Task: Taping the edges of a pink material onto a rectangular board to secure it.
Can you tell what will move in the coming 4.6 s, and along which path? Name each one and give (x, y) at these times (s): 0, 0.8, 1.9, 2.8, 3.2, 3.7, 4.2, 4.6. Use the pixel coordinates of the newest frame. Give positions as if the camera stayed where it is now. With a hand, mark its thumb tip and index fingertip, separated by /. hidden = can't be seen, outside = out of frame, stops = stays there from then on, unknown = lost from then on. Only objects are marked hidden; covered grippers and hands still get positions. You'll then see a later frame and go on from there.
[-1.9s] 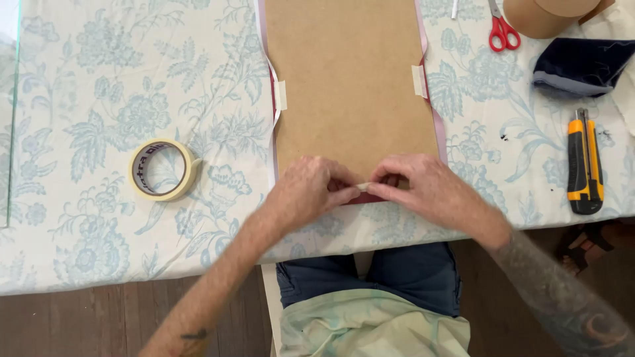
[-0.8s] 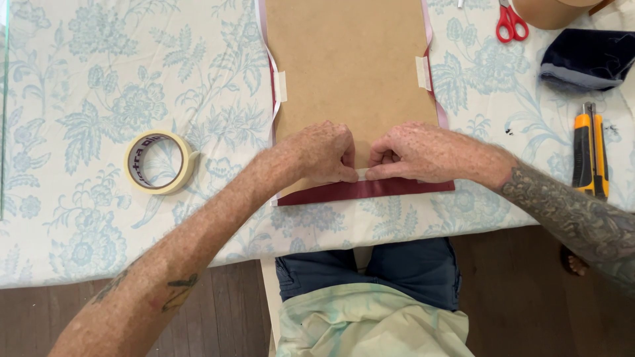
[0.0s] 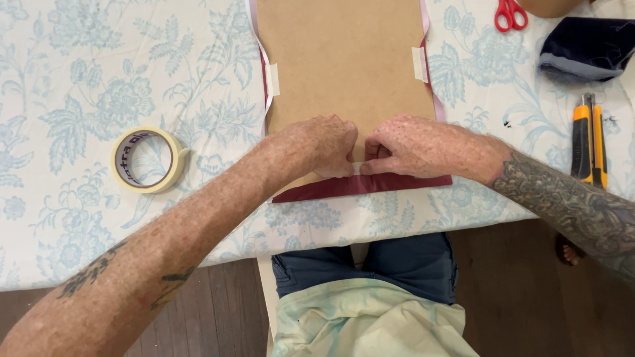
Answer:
left hand: (348, 175)/(343, 168) (348, 174)/(347, 164) (347, 171)/(342, 160) (341, 177)/(323, 163) (341, 174)/(324, 173) (346, 181)/(323, 169) (352, 178)/(327, 163) (353, 171)/(330, 162)
right hand: (355, 170)/(377, 170) (364, 172)/(384, 172) (356, 179)/(376, 177) (363, 179)/(381, 171) (370, 175)/(386, 169) (369, 181)/(385, 169) (365, 179)/(388, 166) (362, 177)/(386, 168)

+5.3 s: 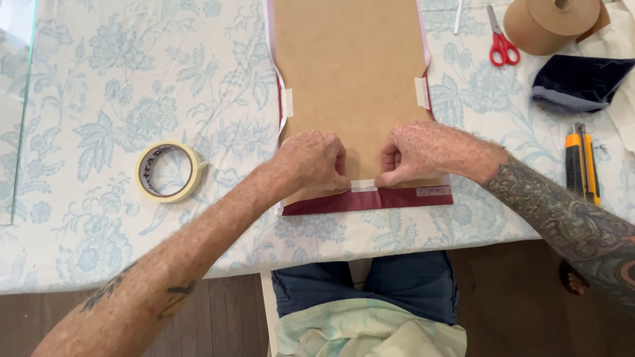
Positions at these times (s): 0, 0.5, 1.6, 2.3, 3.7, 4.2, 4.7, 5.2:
masking tape roll: (168, 172) (168, 172) (168, 172) (168, 170) hidden (188, 181) (197, 185) (197, 185)
short strip of masking tape: hidden hidden hidden hidden hidden hidden (428, 209) (409, 182)
left hand: (352, 186)/(340, 179) (353, 183)/(340, 177) (330, 204)/(321, 187) (186, 199)/(170, 157) (204, 193)/(208, 189) (230, 185)/(223, 158) (351, 206)/(348, 181) (408, 186)/(409, 177)
right hand: (376, 187)/(392, 181) (381, 186)/(395, 182) (384, 187)/(394, 180) (200, 179)/(190, 155) (206, 189)/(208, 175) (322, 295)/(318, 280) (439, 218)/(441, 206) (415, 197)/(415, 178)

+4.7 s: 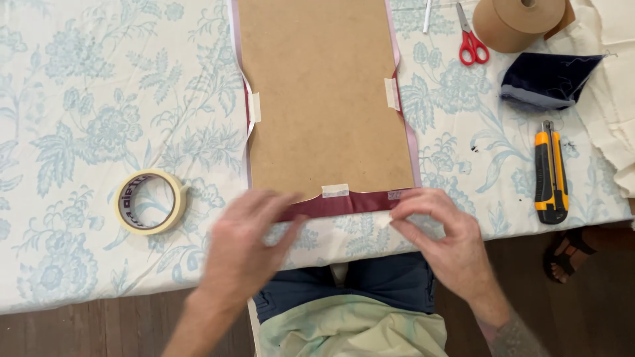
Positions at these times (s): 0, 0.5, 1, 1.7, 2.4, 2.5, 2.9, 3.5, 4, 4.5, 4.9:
short strip of masking tape: (384, 220) (365, 193) (362, 191) (358, 193) (360, 193) (360, 193) (360, 193) (361, 192) (357, 194) (360, 195) (365, 196)
left hand: (306, 220)/(300, 195) (364, 197)/(365, 187) (358, 191)/(357, 186) (343, 186)/(354, 176) (350, 193)/(358, 187) (349, 192)/(358, 189) (351, 193)/(358, 190) (351, 195)/(356, 191) (351, 183)/(357, 185) (352, 196)/(353, 195) (354, 195)/(352, 192)
right hand: (395, 229)/(396, 217) (371, 207)/(371, 189) (366, 193)/(365, 185) (369, 196)/(368, 190) (365, 197)/(364, 187) (365, 197)/(365, 188) (365, 198)/(366, 187) (366, 199)/(365, 186) (366, 198)/(365, 190) (368, 197)/(364, 194) (366, 204)/(366, 197)

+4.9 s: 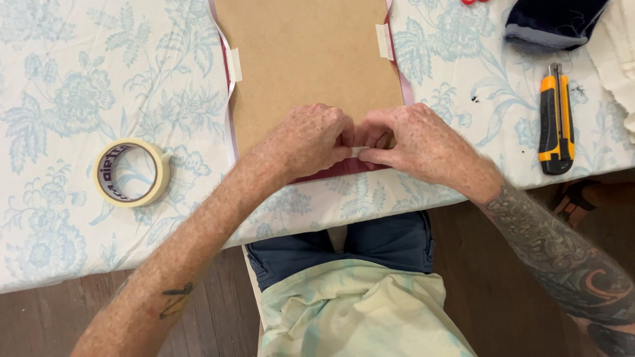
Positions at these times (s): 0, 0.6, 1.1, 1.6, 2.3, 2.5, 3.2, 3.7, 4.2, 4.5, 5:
left hand: (347, 152)/(345, 150) (346, 152)/(349, 150) (344, 150)/(351, 142) (341, 154)/(345, 140) (336, 160)/(318, 141) (337, 159)/(317, 141) (341, 151)/(330, 134) (351, 157)/(327, 137) (194, 146)/(182, 117) (151, 208)/(121, 173) (140, 199)/(125, 161)
right hand: (360, 159)/(360, 152) (358, 156)/(358, 151) (356, 154)/(359, 149) (357, 154)/(358, 142) (357, 156)/(369, 136) (361, 155)/(371, 137) (363, 151)/(370, 137) (360, 150)/(372, 137) (349, 137)/(348, 122) (180, 187)/(160, 146) (139, 179)/(121, 157)

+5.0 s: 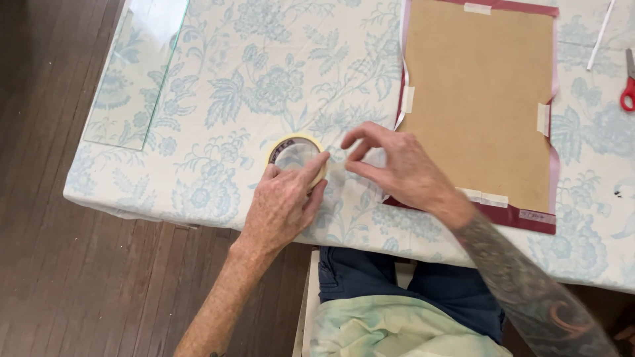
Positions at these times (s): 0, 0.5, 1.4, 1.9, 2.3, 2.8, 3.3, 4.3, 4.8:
masking tape roll: (298, 162) (311, 170) (311, 158) (298, 150) (305, 155) stops
short strip of masking tape: hidden hidden hidden (443, 260) (463, 197) (454, 189) (445, 190) stops
left hand: (321, 183)/(331, 150) (347, 178)/(347, 175) (320, 150)/(323, 155) (335, 164)/(334, 135) (467, 212)/(460, 185) (448, 188)/(457, 172) (439, 187)/(450, 169) (440, 194)/(447, 166) (432, 193)/(433, 189)
right hand: (345, 167)/(340, 146) (349, 180)/(350, 169) (372, 216)/(358, 217) (436, 272)/(431, 228) (471, 199)/(470, 193) (462, 193)/(466, 186) (453, 190)/(455, 184) (449, 193)/(453, 188) (449, 194)/(455, 190)

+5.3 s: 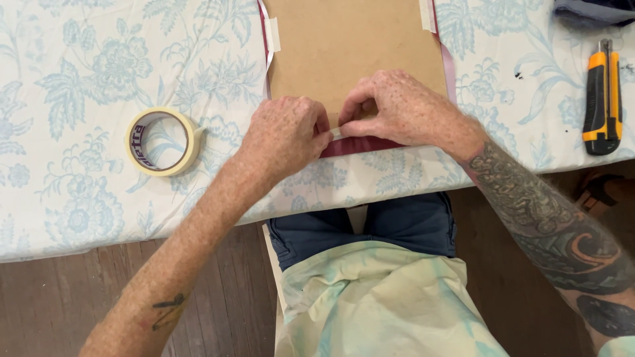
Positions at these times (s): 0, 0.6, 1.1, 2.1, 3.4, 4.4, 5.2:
left hand: (327, 137)/(323, 137) (321, 144)/(320, 129) (328, 140)/(321, 139) (324, 140)/(319, 139) (319, 146)/(315, 141) (328, 140)/(305, 133) (330, 136)/(313, 127)
right hand: (338, 132)/(341, 130) (337, 137)/(343, 132) (346, 134)/(346, 132) (332, 139)/(346, 131) (334, 138)/(349, 132) (343, 137)/(345, 116) (342, 134)/(346, 120)

